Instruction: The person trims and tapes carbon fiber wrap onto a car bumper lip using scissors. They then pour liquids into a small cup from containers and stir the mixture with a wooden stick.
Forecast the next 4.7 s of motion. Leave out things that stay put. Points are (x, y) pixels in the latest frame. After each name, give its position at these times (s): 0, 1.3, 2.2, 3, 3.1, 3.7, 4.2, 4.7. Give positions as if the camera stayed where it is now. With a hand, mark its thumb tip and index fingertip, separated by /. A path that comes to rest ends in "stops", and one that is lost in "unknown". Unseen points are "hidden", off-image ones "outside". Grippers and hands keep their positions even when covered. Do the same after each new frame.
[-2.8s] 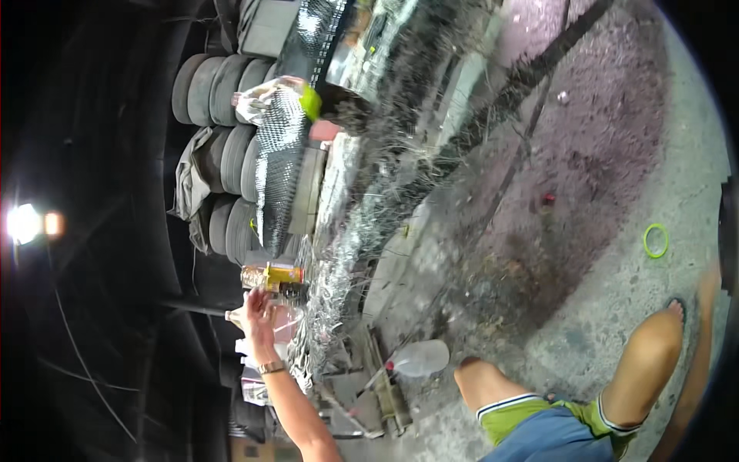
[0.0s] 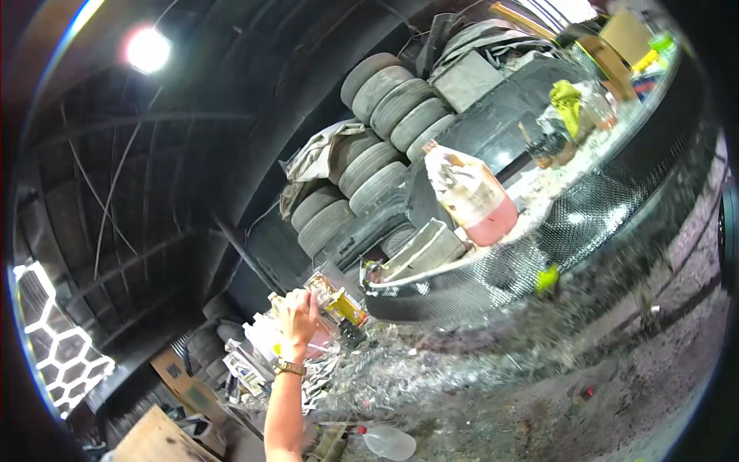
green tape roll: hidden (402, 338) (496, 273) (491, 264) stops
small strip of green tape: hidden hidden (307, 249) (358, 259) (352, 256) (389, 248) (390, 263) (382, 268)
left hand: (314, 294)/(310, 296) (302, 272)/(310, 250) (295, 245)/(296, 244) (344, 258)/(349, 257) (343, 261)/(347, 259) (367, 281)/(373, 288) (378, 281)/(384, 287) (376, 278)/(383, 287)
right hand: outside/(632, 458) (294, 273)/(319, 271) (460, 258)/(460, 254) (353, 231)/(369, 236) (344, 239)/(354, 244) (380, 253)/(387, 248) (379, 272)/(387, 260) (379, 262)/(382, 264)

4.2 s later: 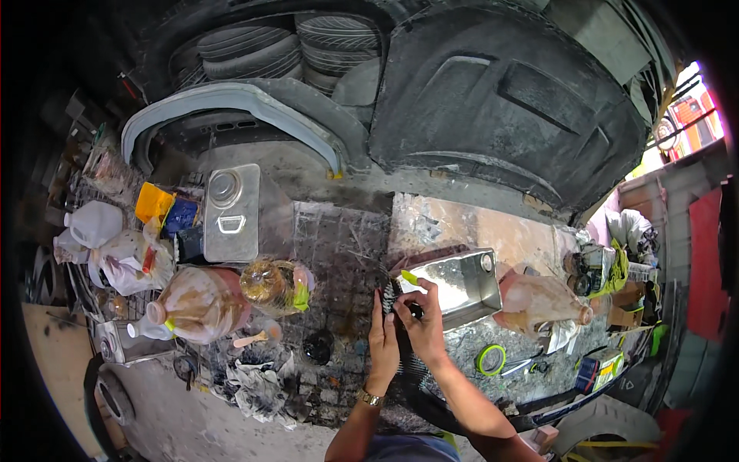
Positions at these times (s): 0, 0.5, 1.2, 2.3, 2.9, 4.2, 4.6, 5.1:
small strip of green tape: (410, 277) (410, 297) (401, 302) stops
left hand: (389, 312)/(376, 291) (387, 305)/(374, 287) (386, 306)/(372, 287) (386, 304)/(371, 287) (383, 305)/(368, 289) (391, 321)/(380, 300) (401, 348)/(380, 325) (412, 368)/(379, 349)
right hand: (398, 303)/(414, 281) (410, 298)/(410, 301) (398, 305)/(404, 309) (401, 299)/(410, 295) (396, 301)/(407, 295) (450, 350)/(450, 343) (467, 372)/(468, 366) (488, 379)/(487, 374)

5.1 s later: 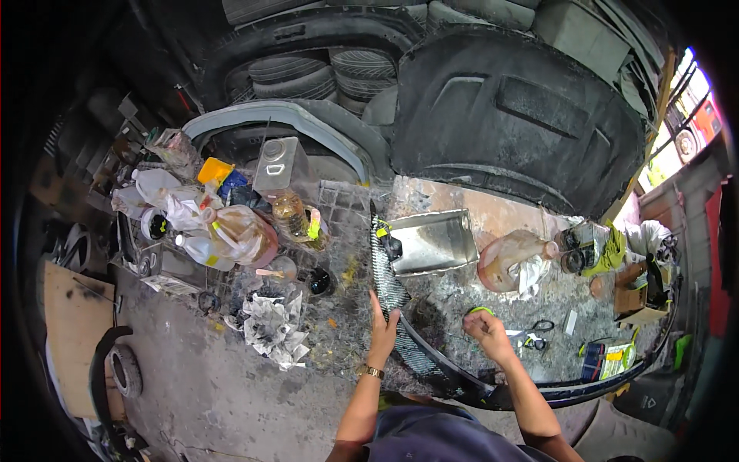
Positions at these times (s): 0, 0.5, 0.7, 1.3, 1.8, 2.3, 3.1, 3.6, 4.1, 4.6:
left hand: (395, 305)/(371, 289) (383, 290)/(374, 279) (393, 310)/(365, 292) (368, 270)/(369, 258) (379, 239)/(384, 230) (395, 246)/(395, 238) (391, 241)/(392, 236) (381, 229)/(382, 226) (373, 227)/(376, 228) (370, 242)/(378, 239)
right hand: (466, 324)/(466, 319) (485, 335)/(486, 333) (483, 336)/(484, 334) (476, 336)/(477, 333) (436, 264)/(440, 263) (393, 219)/(400, 224) (380, 218)/(377, 216) (381, 211)/(376, 201) (381, 223)/(382, 221) (386, 213)/(385, 210)

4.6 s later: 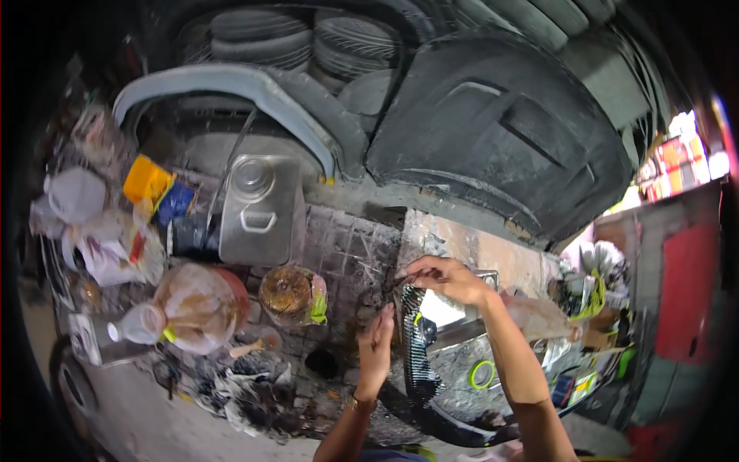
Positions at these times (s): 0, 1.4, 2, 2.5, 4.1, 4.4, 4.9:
black-handled scissors: (517, 375) (517, 375) (503, 376) (524, 408) (446, 332) (448, 329) (491, 339)
left hand: (388, 316)/(390, 304) (382, 322)/(372, 311) (383, 312)/(389, 309) (387, 317)/(390, 311) (381, 323)/(379, 307) (379, 320)/(379, 307) (382, 314)/(388, 307)
right hand: (416, 284)/(410, 276) (533, 392)/(533, 383) (516, 383)/(522, 370) (546, 433)/(541, 412) (470, 350)/(459, 346) (471, 352)/(460, 337) (504, 364)/(483, 348)

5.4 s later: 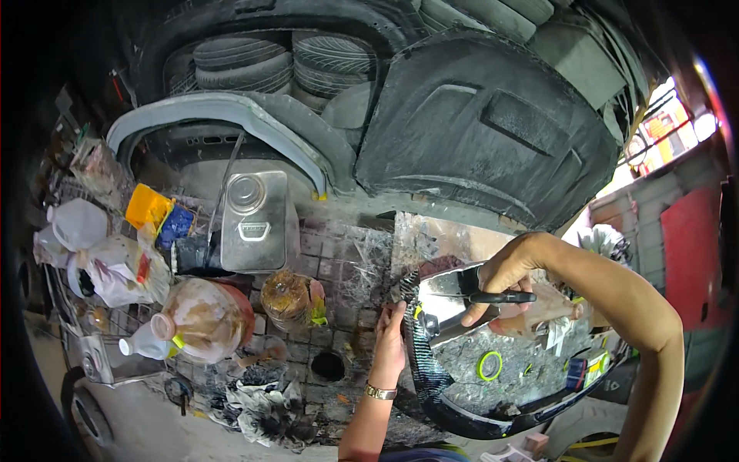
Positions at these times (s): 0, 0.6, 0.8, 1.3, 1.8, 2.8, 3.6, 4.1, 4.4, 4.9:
black-handled scissors: (476, 297) (471, 289) (487, 295) (487, 316) (475, 303) (477, 291) (443, 277) (466, 276) (498, 290) (477, 309)
carbon fiber offcut with green taped edge: hidden hidden hidden hidden hidden hidden hidden hidden (385, 289) (368, 284)
left hand: (401, 301)/(405, 304) (405, 302)/(407, 303) (402, 304)/(408, 304) (376, 295)/(379, 293) (375, 297)/(378, 293) (396, 303)/(399, 304) (415, 305)/(409, 300) (416, 304)/(413, 299) (407, 296)/(408, 302) (392, 289)/(385, 285)
right hand: (469, 322)/(497, 315) (471, 319)/(503, 299) (485, 322)/(516, 312) (496, 331)/(501, 327) (493, 316)/(494, 316) (479, 312)/(505, 307) (445, 305)/(488, 276) (473, 300)/(508, 274) (508, 318)/(523, 298) (494, 328)/(497, 324)

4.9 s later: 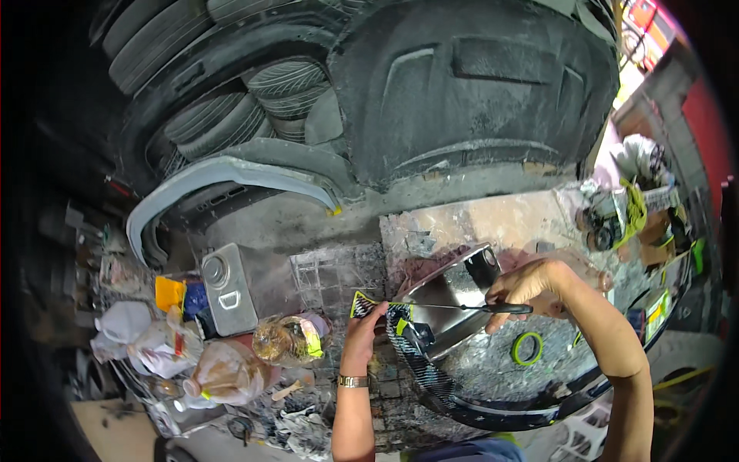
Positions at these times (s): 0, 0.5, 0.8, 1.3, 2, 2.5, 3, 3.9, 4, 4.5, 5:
black-handled scissors: (478, 307) (480, 297) (469, 289) (433, 285) (434, 289) (430, 293) (525, 298) (607, 336) (600, 327) (578, 336) (590, 356)
carbon fiber offcut with green taped edge: (363, 305) (357, 306) (359, 306) (367, 302) (369, 297) (366, 293) (360, 321) hidden hidden hidden hidden
left hand: (386, 304)/(382, 300) (377, 302)/(377, 299) (377, 300)/(378, 297) (386, 298)/(387, 290) (389, 294)/(390, 285) (386, 291)/(386, 281) (385, 306)/(380, 294) (363, 298)/(379, 298) (378, 294)/(389, 294) (383, 304)/(390, 303) (371, 307)/(376, 303)
right hand: (491, 334)/(504, 319) (480, 328)/(495, 315) (479, 316)/(494, 301) (461, 301)/(472, 284) (461, 305)/(473, 285) (460, 309)/(470, 287) (521, 330)/(526, 303) (592, 338)/(595, 335) (593, 330)/(595, 328) (576, 347)/(582, 338) (420, 317)/(414, 308)

